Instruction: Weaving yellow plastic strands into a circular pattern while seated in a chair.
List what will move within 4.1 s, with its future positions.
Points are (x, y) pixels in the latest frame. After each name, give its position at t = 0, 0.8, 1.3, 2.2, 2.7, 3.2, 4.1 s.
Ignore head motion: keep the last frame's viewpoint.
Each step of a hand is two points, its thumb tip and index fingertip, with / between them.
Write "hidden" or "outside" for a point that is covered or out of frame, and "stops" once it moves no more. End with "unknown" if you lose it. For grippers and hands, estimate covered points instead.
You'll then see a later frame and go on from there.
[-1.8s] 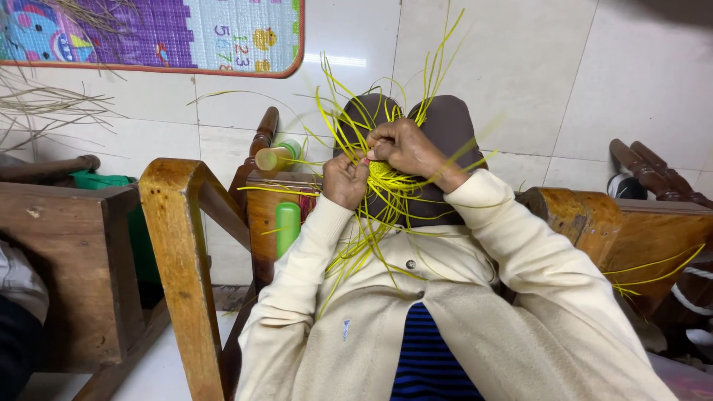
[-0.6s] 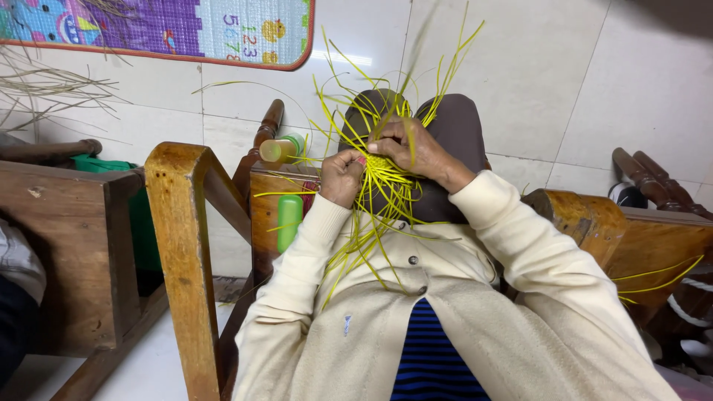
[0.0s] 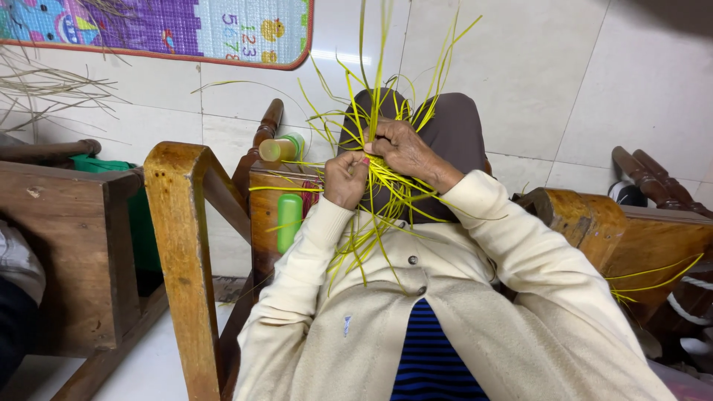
left hand: (366, 160)/(372, 161) (369, 164)/(373, 163) (366, 160)/(370, 159) (374, 158)/(370, 159) (379, 166)/(377, 169) (368, 154)/(372, 163) (360, 162)/(367, 161)
right hand: (366, 143)/(364, 147) (367, 150)/(367, 154) (362, 134)/(365, 138) (364, 138)/(366, 142) (372, 140)/(376, 146) (388, 166)/(386, 171) (370, 138)/(364, 139)

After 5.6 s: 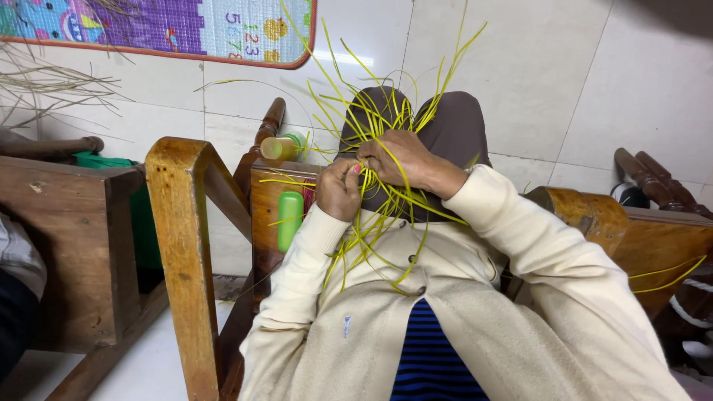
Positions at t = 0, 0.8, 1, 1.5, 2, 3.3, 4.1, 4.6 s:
yellow woven piece with loose spokes: (373, 169) (389, 150) (386, 152) (386, 152) (386, 155) (389, 160) (385, 164) (387, 167)
left hand: (354, 165)/(362, 168) (372, 148)/(375, 162) (369, 148)/(371, 167) (374, 155)/(375, 154) (370, 160)/(371, 166) (294, 212)/(291, 204) (341, 184)/(339, 190) (231, 247)/(224, 231)
right hand: (367, 159)/(362, 159) (383, 190)/(391, 171) (392, 180)/(388, 167) (399, 178)/(394, 168) (401, 180)/(396, 172) (378, 157)/(374, 162) (367, 160)/(364, 161) (372, 159)/(373, 167)

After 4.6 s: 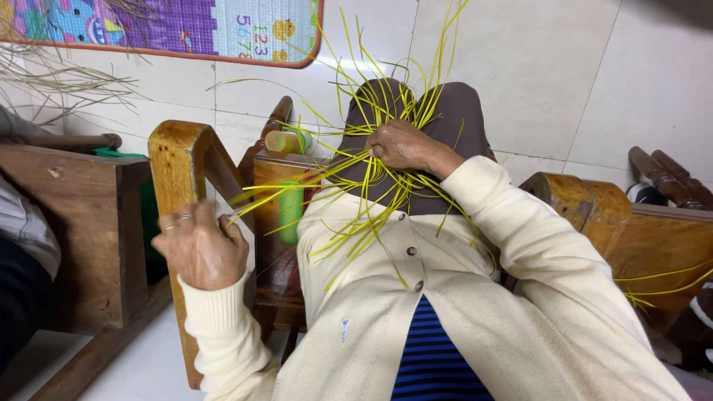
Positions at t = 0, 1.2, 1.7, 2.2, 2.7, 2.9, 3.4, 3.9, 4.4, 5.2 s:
yellow woven piece with loose spokes: (383, 153) (382, 152) (395, 144) (392, 143) (382, 145) (379, 144) (379, 145) (382, 147) (379, 144) (376, 140)
left hand: (229, 226)/(222, 209) (266, 209)/(263, 196) (382, 132)/(372, 133) (373, 133)/(367, 150) (369, 144)/(370, 147) (363, 147)/(362, 146) (366, 148)/(362, 149) (375, 151)/(366, 150) (381, 149)/(363, 162) (378, 149)/(348, 163)
right hand: (370, 147)/(372, 155) (370, 146)/(361, 148) (384, 177)/(410, 167) (388, 178)/(393, 177) (385, 179)/(391, 177) (384, 176)/(390, 175) (386, 178)/(391, 176) (430, 210)/(434, 199) (688, 256)/(692, 252) (592, 366)/(582, 362)

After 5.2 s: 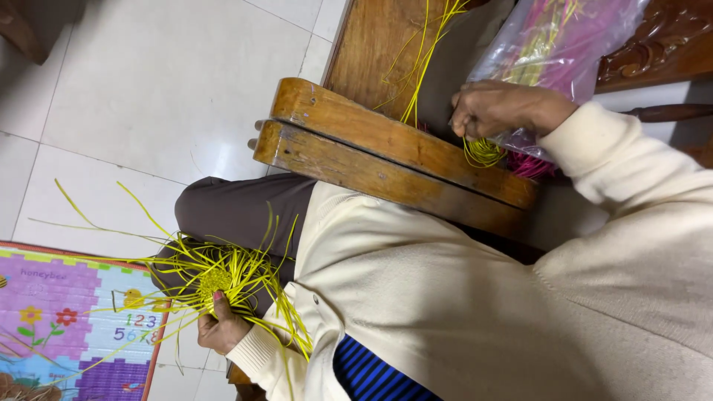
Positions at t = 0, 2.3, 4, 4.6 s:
long yellow plastic strand: hidden (116, 175) (91, 330) (220, 294)
left hand: (218, 293)/(221, 331) outside outside (206, 285)/(215, 279)
right hand: (473, 127)/(467, 136) (141, 145)/(136, 148) (147, 28)/(130, 46) (218, 302)/(209, 306)

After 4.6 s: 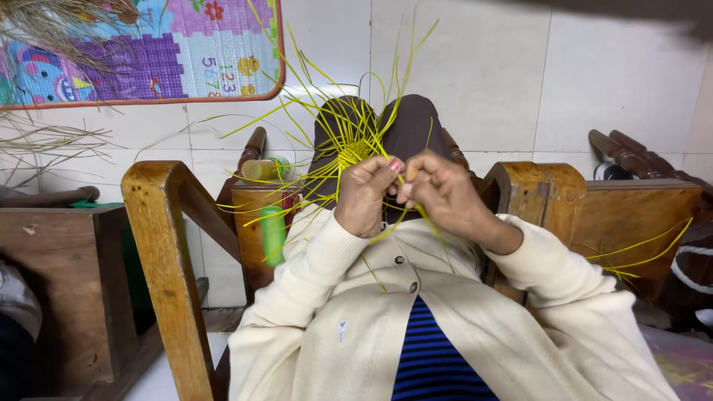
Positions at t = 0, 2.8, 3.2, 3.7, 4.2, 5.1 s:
long yellow plastic strand: (402, 180) hidden (460, 196) (443, 191) (468, 161) outside
left hand: (393, 162)/(401, 168) (243, 120)/(250, 112) (444, 207)/(456, 206) (423, 216)/(433, 209) (330, 261)/(338, 247) (353, 100)/(352, 97)
right hand: (409, 186)/(405, 179) (624, 247)/(637, 255) (484, 202)/(469, 185) (469, 162)/(461, 160) (648, 70)/(628, 73) (646, 74)/(647, 78)

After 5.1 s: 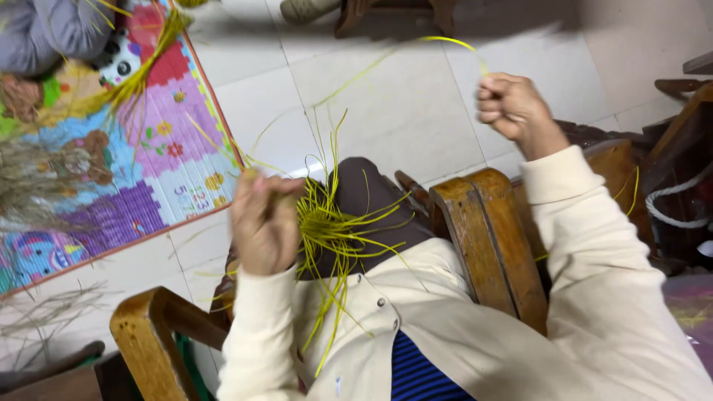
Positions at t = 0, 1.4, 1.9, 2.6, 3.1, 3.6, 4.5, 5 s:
long yellow plastic strand: (373, 65) (396, 98) (366, 211) (358, 214) (397, 239) (388, 219) (538, 136) (619, 196)
left hand: (254, 182)/(253, 181) (307, 198)/(321, 201) (353, 213)/(362, 213) (338, 210)/(348, 209) (382, 242)/(380, 238) (423, 261)/(434, 250) (388, 240)/(400, 250) (369, 236)/(376, 240)
right hand: (486, 82)/(488, 84) (465, 129)/(467, 111) (374, 208)/(365, 208) (372, 211)/(363, 217) (417, 238)/(416, 237) (389, 199)/(376, 222) (563, 99)/(545, 108) (595, 218)/(581, 224)

